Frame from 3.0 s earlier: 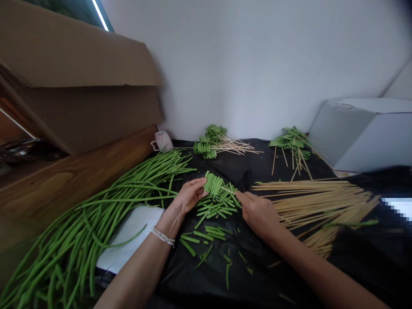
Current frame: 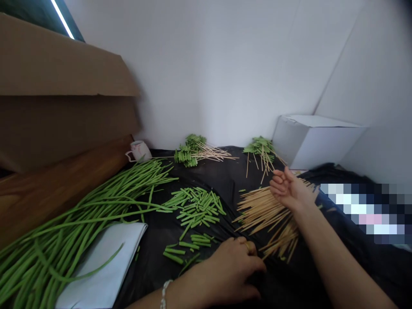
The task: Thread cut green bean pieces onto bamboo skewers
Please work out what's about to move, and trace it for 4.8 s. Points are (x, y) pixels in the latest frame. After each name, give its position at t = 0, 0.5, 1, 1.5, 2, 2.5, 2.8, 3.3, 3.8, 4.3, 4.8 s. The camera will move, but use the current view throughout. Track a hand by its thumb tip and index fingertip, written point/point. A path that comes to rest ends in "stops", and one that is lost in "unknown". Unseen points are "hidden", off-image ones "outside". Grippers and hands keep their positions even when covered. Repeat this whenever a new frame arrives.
pile of bare bamboo skewers: (274, 213) (274, 213) (280, 209) (272, 190) (265, 181) stops
left hand: (263, 305)/(267, 276) (262, 293)/(266, 278) (253, 221)/(255, 221) (267, 299)/(287, 282) (268, 306)/(288, 284) (211, 187)/(214, 182) (195, 183)/(199, 184) (191, 185)/(194, 189) (196, 187)/(198, 193) (202, 192)/(203, 196) (209, 204)/(207, 202)

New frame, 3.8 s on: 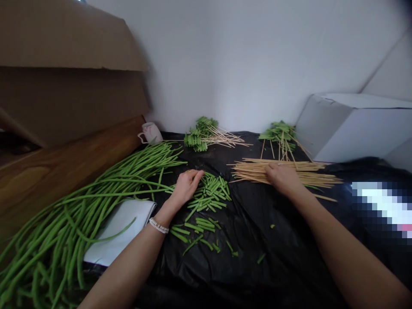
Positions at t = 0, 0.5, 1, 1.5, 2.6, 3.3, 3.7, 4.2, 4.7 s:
left hand: (204, 172)/(205, 178) (210, 178)/(210, 182) (216, 190)/(214, 187) (214, 192)/(213, 192) (211, 176)/(213, 173) (210, 176)/(213, 175) (211, 177)/(214, 177) (211, 176)/(214, 176) (213, 179)/(213, 179)
right hand: (270, 173)/(268, 173) (271, 173)/(269, 174) (263, 171)/(262, 172) (239, 186)/(239, 188) (241, 187)/(233, 179) (238, 188)/(231, 181) (238, 190)/(229, 183) (236, 191)/(227, 184) (236, 192)/(226, 187)

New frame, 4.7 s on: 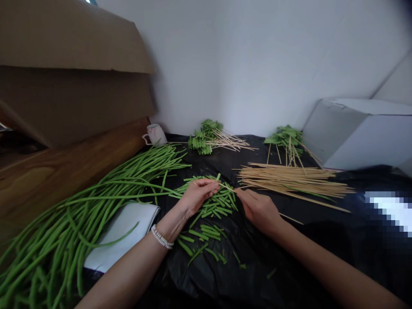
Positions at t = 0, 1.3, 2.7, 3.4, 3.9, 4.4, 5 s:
bamboo skewer: (241, 193) (239, 182) (236, 184) (236, 185) (236, 187) (235, 189) (239, 181)
cut green bean piece: (216, 181) (221, 173) (219, 178) (219, 179) (218, 180) (217, 180) (223, 173)
cut green bean piece: hidden (209, 176) (206, 172) (206, 173) (208, 174) (213, 178) (220, 172)
left hand: (219, 184)/(219, 184) (211, 179)/(211, 177) (207, 174)/(208, 171) (207, 174)/(207, 171) (209, 176)/(208, 173) (212, 180)/(212, 179) (223, 191)/(221, 189)
right hand: (243, 199)/(232, 192) (247, 189)/(240, 183) (247, 192)/(238, 185) (246, 193)/(237, 186) (245, 194)/(236, 187) (244, 196)/(234, 190) (248, 190)/(239, 184)

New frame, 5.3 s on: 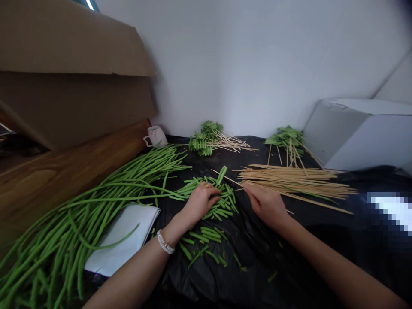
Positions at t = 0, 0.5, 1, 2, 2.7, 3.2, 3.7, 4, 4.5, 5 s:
cut green bean piece: hidden (209, 177) (207, 174) (207, 175) (208, 176) (209, 176) (213, 178) (214, 178) (219, 173) (219, 174)
left hand: (220, 198)/(222, 195) (209, 179)/(210, 178) (208, 176)/(209, 173) (208, 176)/(209, 174) (209, 177)/(209, 176) (210, 178)/(211, 178) (213, 181)/(213, 182) (215, 182)/(215, 183) (229, 206)/(239, 202) (218, 195)/(221, 194)
right hand: (247, 192)/(240, 185) (247, 193)/(239, 186) (246, 194)/(238, 188) (246, 195)/(238, 189) (245, 196)/(236, 190) (246, 197)/(236, 191) (244, 199)/(234, 193) (244, 197)/(234, 191) (247, 192)/(240, 186) (247, 192)/(240, 186)

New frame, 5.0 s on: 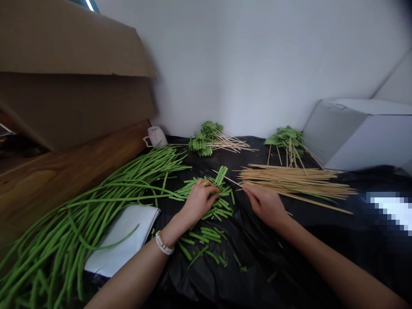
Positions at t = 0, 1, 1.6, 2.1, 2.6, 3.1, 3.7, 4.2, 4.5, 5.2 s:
cut green bean piece: hidden (208, 171) (208, 173) (207, 173) (208, 173) (209, 175) (213, 177) (217, 172) (217, 172) hidden
left hand: (218, 195)/(221, 195) (208, 177)/(211, 173) (208, 177)/(210, 175) (207, 176)/(208, 174) (208, 178)/(207, 174) (209, 180)/(210, 177) (214, 183)/(213, 180) (219, 198)/(222, 196) (218, 194)/(219, 194) (207, 176)/(206, 173)
right hand: (247, 192)/(240, 186) (245, 195)/(238, 189) (244, 196)/(235, 191) (245, 196)/(237, 190) (244, 196)/(236, 191) (244, 197)/(236, 194) (244, 196)/(236, 192) (247, 192)/(239, 187) (247, 193)/(238, 187) (245, 196)/(235, 190)

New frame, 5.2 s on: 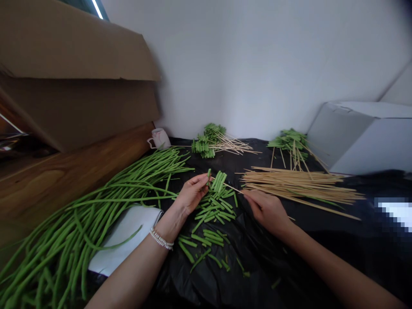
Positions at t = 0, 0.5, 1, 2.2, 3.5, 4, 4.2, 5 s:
cut green bean piece: (209, 176) (210, 177) (212, 178) (218, 173) hidden hidden hidden hidden
left hand: (210, 178)/(210, 175) (211, 180)/(209, 176) (212, 182)/(210, 178) (225, 195)/(223, 191) (209, 177)/(208, 176) stops

